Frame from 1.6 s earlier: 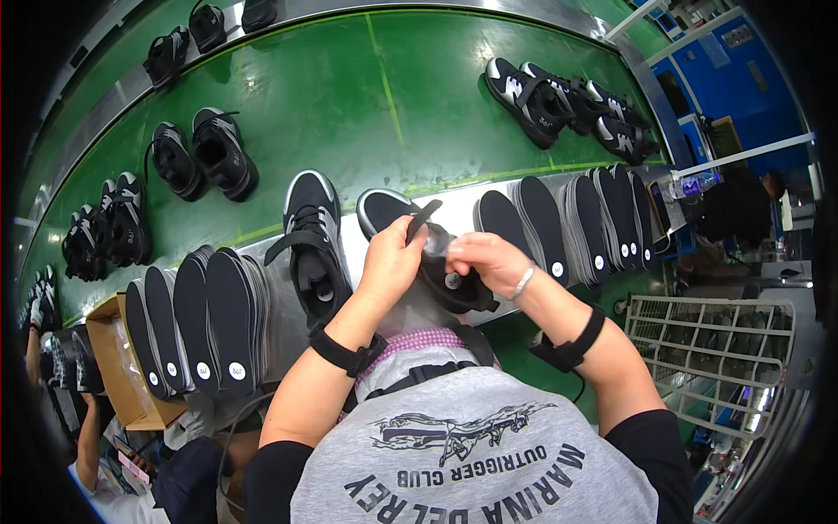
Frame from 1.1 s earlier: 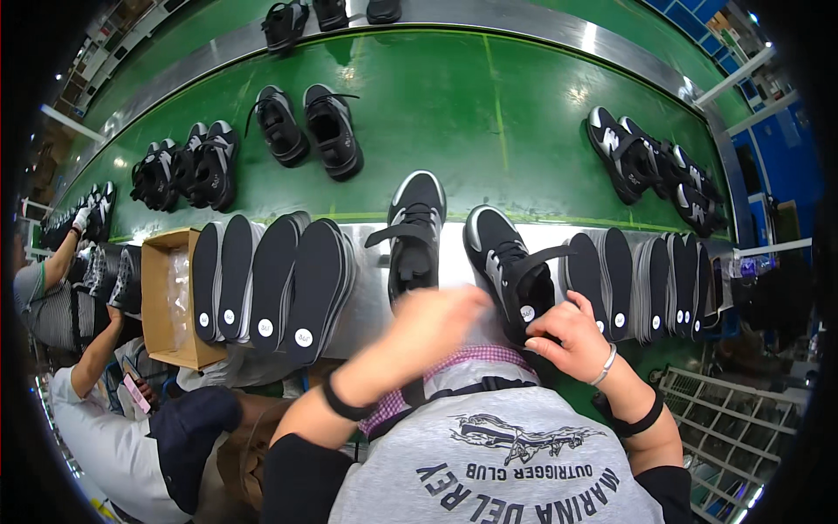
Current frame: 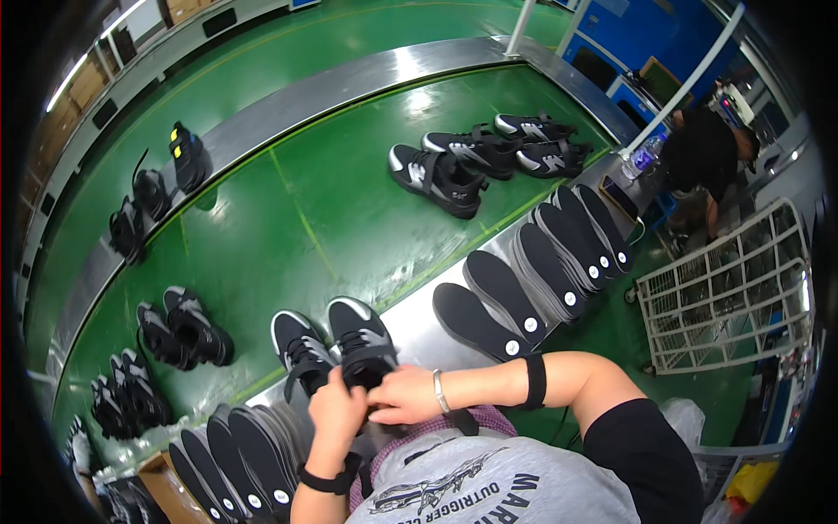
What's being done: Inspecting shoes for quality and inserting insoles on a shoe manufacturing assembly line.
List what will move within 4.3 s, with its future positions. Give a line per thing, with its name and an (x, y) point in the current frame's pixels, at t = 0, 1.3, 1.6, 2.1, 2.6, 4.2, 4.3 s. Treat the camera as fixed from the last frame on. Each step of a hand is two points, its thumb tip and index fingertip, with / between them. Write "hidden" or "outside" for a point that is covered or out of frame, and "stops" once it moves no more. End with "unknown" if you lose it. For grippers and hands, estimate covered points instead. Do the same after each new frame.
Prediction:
black and silver sneaker: (304, 354) (213, 312) stops
black and silver sneaker: (363, 343) (252, 283) stops
black and silver sneaker: (436, 179) (394, 192) (313, 316) (325, 389) (326, 400) (344, 382) (344, 381)
black and silver sneaker: (471, 151) (421, 159) (385, 289) (355, 389) (329, 404) stops
black insole with size sticker: (479, 322) (479, 322) (479, 322) (479, 322) (450, 319) hidden hidden
left hand: (353, 387)/(331, 365) (289, 354)/(282, 333) (313, 406)/(307, 388) (355, 419)/(308, 394) (332, 400)/(323, 392) (325, 372)/(333, 376) (325, 372)/(333, 377)
right hand: (381, 415)/(382, 401) (428, 201)/(439, 193) (365, 355)/(381, 333) (402, 424)/(409, 408) (460, 348)/(467, 321) (378, 410)/(380, 404) (382, 410)/(383, 404)

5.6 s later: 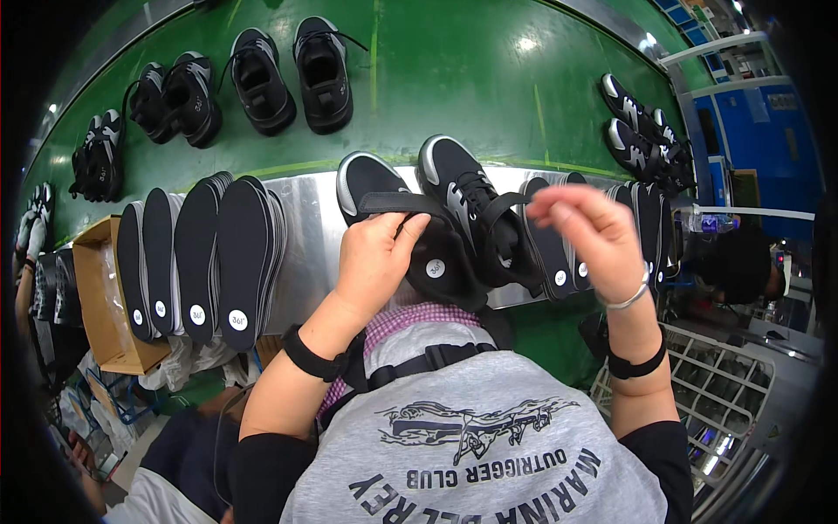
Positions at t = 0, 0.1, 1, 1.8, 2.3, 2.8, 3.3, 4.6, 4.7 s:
black and silver sneaker: (409, 229) (407, 229) (399, 223) (383, 228) (375, 212) (364, 182) stops
black and silver sneaker: (477, 210) (477, 210) (477, 210) (457, 214) (449, 211) (427, 201) (433, 224) stops
black insole with size sticker: (431, 255) (428, 253) (423, 252) (409, 252) (387, 248) (354, 222) stops
black insole with size sticker: hidden hidden hidden hidden (582, 226) (582, 226) (582, 226) (571, 213) (572, 214)
small clear plastic film: hidden hidden (419, 241) (91, 266) hidden hidden hidden hidden hidden
left hand: (424, 221)/(419, 215) (414, 205)/(413, 204) (395, 189)/(393, 197) (102, 252)/(83, 265) (363, 228)/(364, 194) (443, 246)/(456, 188) (438, 194)/(435, 204) (75, 260)/(63, 271) (75, 258)/(56, 270)
right hand: (552, 218)/(533, 209) (467, 257)/(455, 249) (441, 247)/(440, 247) (499, 263)/(503, 239) (481, 256)/(485, 215) (458, 250)/(463, 222) (464, 217)/(458, 207) (561, 239)/(581, 233) (566, 238)/(586, 231)

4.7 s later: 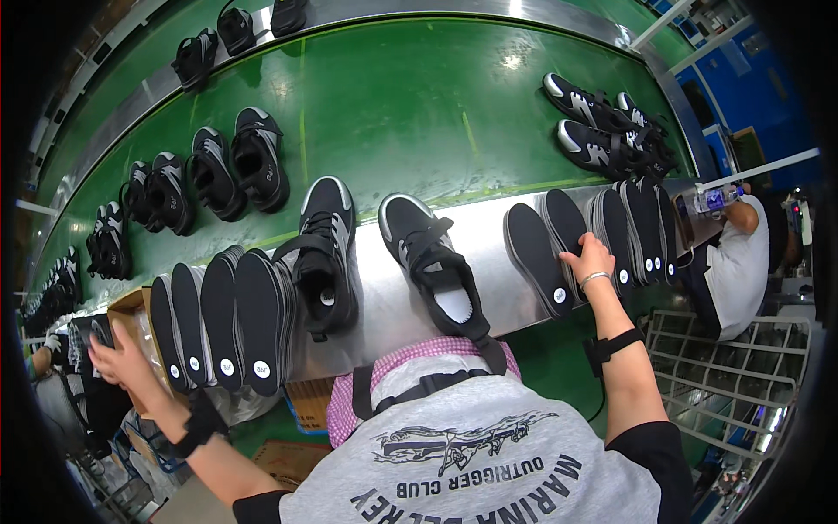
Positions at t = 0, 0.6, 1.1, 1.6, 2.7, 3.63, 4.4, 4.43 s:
black and silver sneaker: (325, 255) (325, 255) (325, 255) (325, 255) (348, 241) (299, 126) stops
black and silver sneaker: (433, 266) (435, 257) (441, 258) (439, 256) (429, 250) (352, 127) stops
black and silver sneaker: (594, 149) (594, 149) (594, 149) (594, 149) (594, 149) (581, 154) (438, 232) (438, 232)
black and silver sneaker: (579, 102) (579, 102) (579, 102) (579, 102) (579, 102) (571, 101) (481, 206) (482, 208)
black insole with size sticker: (568, 229) (505, 311) (482, 285) hidden hidden hidden hidden hidden
left hand: (115, 323)/(97, 333) (438, 258)/(423, 239) (449, 255)/(436, 240) (451, 252)/(438, 239) (363, 292)/(325, 262) (372, 208)/(356, 183) (445, 297)/(409, 234) (444, 300)/(409, 236)
right hand: (566, 255)/(585, 243) (505, 319)/(511, 323) (513, 323)/(516, 300) (476, 296)/(471, 288) (474, 325)/(471, 316) (610, 150)/(605, 135) (466, 288)/(486, 275) (472, 294)/(489, 279)

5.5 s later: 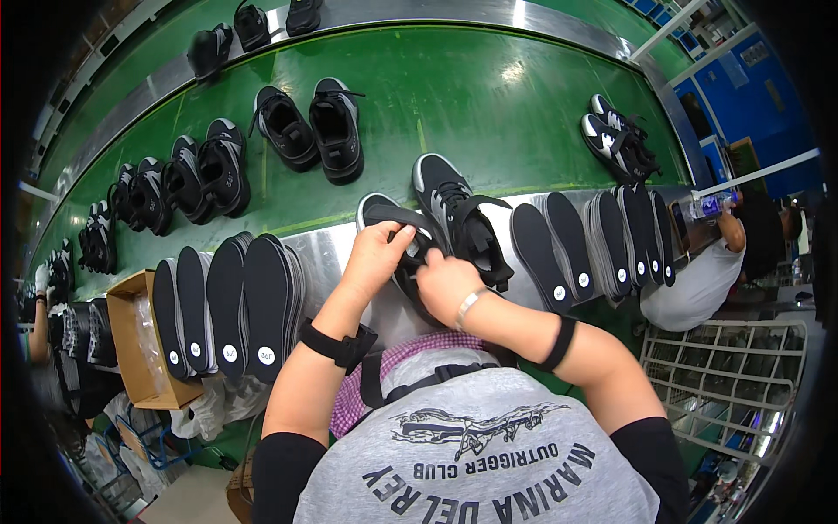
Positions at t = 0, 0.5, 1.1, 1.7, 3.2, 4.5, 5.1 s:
black and silver sneaker: (403, 249) (408, 253) (410, 251) (418, 253) (425, 254) (372, 262) (348, 231)
black and silver sneaker: (613, 147) (613, 147) (613, 147) (613, 147) (613, 147) (613, 147) (580, 141)
black and silver sneaker: (618, 123) (618, 123) (618, 123) (618, 123) (618, 123) (618, 123) (579, 105)
black insole with size sticker: hidden (431, 277) (433, 279) (435, 281) (453, 286) (382, 300) (369, 286)
left hand: (411, 230)/(410, 235) (412, 229)/(406, 233) (416, 226)/(411, 232) (417, 227)/(411, 233) (429, 243)/(431, 241) (381, 309)/(363, 287) (330, 267)/(331, 241)
right hand: (433, 290)/(437, 285) (453, 307)/(455, 299) (438, 296)/(435, 287) (460, 316)/(465, 309) (447, 259)/(446, 266) (556, 190)/(553, 183) (610, 142)/(604, 129)

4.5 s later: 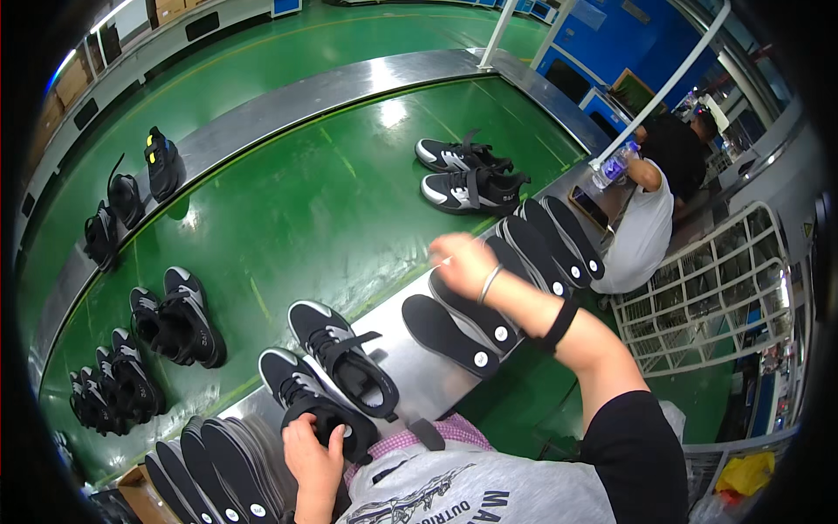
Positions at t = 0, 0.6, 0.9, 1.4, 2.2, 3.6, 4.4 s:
black and silver sneaker: (312, 400) (278, 388) (272, 392) (272, 392) (272, 392) (272, 392) (269, 376)
black and silver sneaker: (343, 358) (343, 358) (338, 349) (339, 373) (348, 371) (359, 365) (352, 359)
black and silver sneaker: (471, 193) (455, 189) (404, 207) (368, 245) stops
black and silver sneaker: (462, 157) (440, 154) (424, 169) (390, 210) stops
black insole with size sticker: (335, 426) (318, 422) (308, 420) (290, 416) (290, 416) (290, 416) hidden
black insole with size sticker: (471, 312) (471, 312) (471, 312) (458, 296) (402, 408) hidden hidden
left hand: (337, 436)/(313, 424) (277, 425)/(267, 405) (370, 403)/(332, 353) (359, 386)/(350, 371) (350, 361)/(347, 352) (353, 360)/(345, 352) (338, 399)/(298, 383)
right hand: (444, 261)/(439, 255) (487, 171)/(478, 161) (443, 195)/(443, 182) (471, 322)/(485, 303) (416, 391)/(424, 387) (418, 390)/(419, 382) (392, 419)/(391, 407)

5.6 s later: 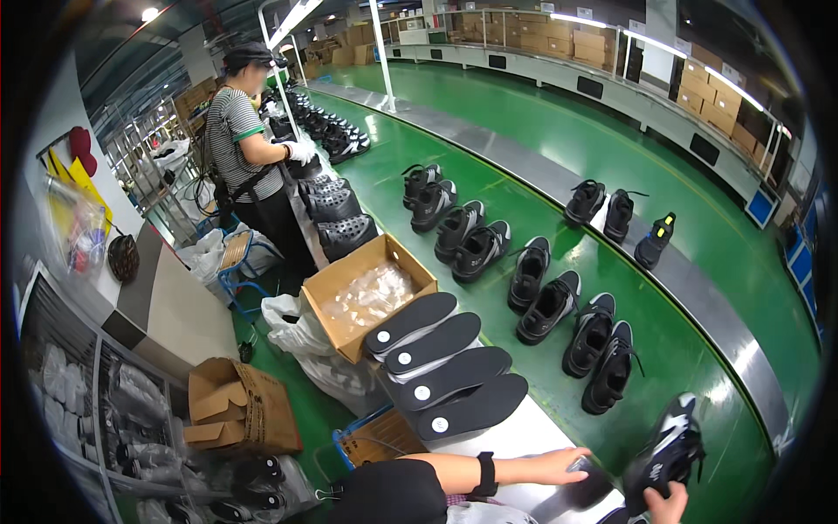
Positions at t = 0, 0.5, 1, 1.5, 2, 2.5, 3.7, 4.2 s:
black and silver sneaker: (661, 458) (548, 489) (536, 515) hidden hidden hidden hidden hidden
black and silver sneaker: (683, 452) (583, 504) outside hidden hidden hidden hidden hidden
left hand: (579, 476)/(586, 451) (536, 516)/(542, 497) outside/(472, 522) (287, 512)/(295, 507) (96, 437)/(92, 439) (94, 441)/(87, 442) (100, 459)/(98, 457) (100, 449)/(102, 448)
right hand: (655, 488)/(669, 481) outside outside outside (235, 504)/(238, 494) (93, 418)/(99, 409) (92, 436)/(94, 425) (99, 439)/(98, 428)

